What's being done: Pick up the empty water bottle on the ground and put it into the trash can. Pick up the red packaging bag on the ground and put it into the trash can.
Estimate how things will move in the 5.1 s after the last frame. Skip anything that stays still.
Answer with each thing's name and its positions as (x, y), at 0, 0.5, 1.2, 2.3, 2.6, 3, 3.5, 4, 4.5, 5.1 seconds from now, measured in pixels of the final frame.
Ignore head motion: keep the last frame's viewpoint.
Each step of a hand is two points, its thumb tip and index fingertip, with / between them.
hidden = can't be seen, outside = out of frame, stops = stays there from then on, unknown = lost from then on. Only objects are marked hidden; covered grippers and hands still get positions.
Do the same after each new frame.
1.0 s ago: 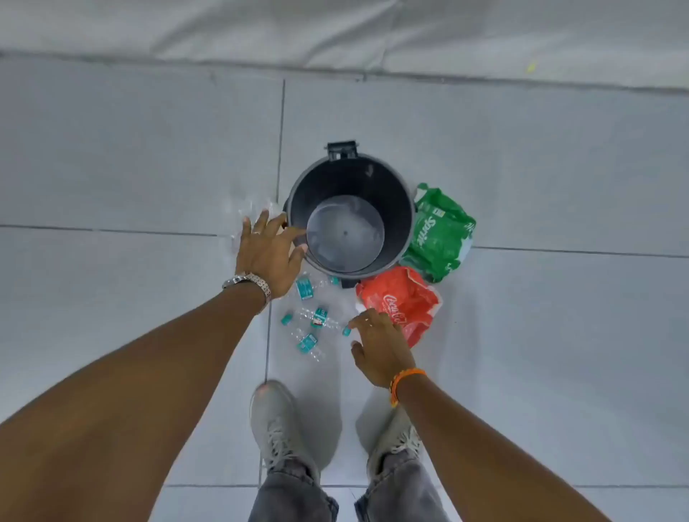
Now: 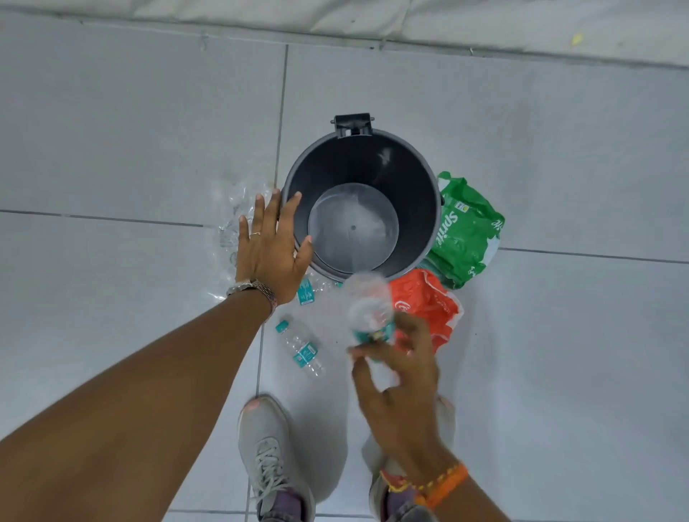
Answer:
small clear water bottle with teal label: (370, 314) (353, 206) (329, 229) (329, 229) (329, 229) (329, 229) (329, 229) (329, 229) hidden hidden
small clear water bottle with teal label: (301, 349) (301, 349) (298, 342) (369, 234) (369, 234) (369, 234) (369, 234) (369, 234) hidden hidden
small clear water bottle with teal label: (312, 287) (312, 287) (312, 287) (309, 287) (307, 318) (376, 276) (366, 238) (366, 238) hidden hidden
red Coca-Cola packaging bag: (424, 308) (424, 308) (424, 308) (424, 308) (424, 308) (424, 308) (407, 319) (447, 344) (376, 209) (385, 166)
right hand: (358, 356)/(353, 349) (357, 228)/(346, 222) (295, 374)/(300, 353) (309, 334)/(294, 289) (327, 325)/(321, 297) (371, 301)/(405, 284) (435, 302)/(449, 307) (469, 384)/(486, 348) (417, 214)/(408, 190) (439, 302)/(434, 287)

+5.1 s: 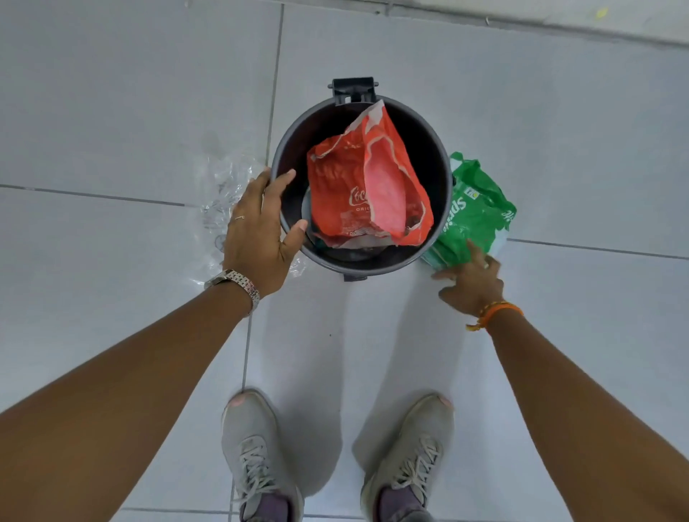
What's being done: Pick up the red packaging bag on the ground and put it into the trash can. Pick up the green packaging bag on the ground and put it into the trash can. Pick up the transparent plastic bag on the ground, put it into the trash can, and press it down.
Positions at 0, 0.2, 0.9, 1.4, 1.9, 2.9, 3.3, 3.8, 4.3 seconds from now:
green Sprite packaging bag: (474, 213) (474, 216) (359, 171) (376, 145) stops
transparent plastic bag: (224, 215) (224, 215) (224, 215) (224, 215) (224, 215) (294, 127) (364, 165) (355, 175) (355, 181)
left hand: (301, 215)/(287, 173) (301, 213)/(287, 170) (304, 215)/(284, 167) (303, 216)/(283, 167) (285, 237)/(263, 213) (265, 264)/(254, 191) (359, 230)/(333, 183) (358, 244)/(352, 149) (344, 232)/(351, 161)
right hand: (444, 295)/(437, 278) (430, 289)/(434, 267) (350, 229)/(347, 187) (391, 172)/(376, 161) (405, 196)/(400, 184) (482, 154)/(485, 132) (378, 242)/(407, 122) (379, 245)/(378, 138) (370, 216)/(370, 158)

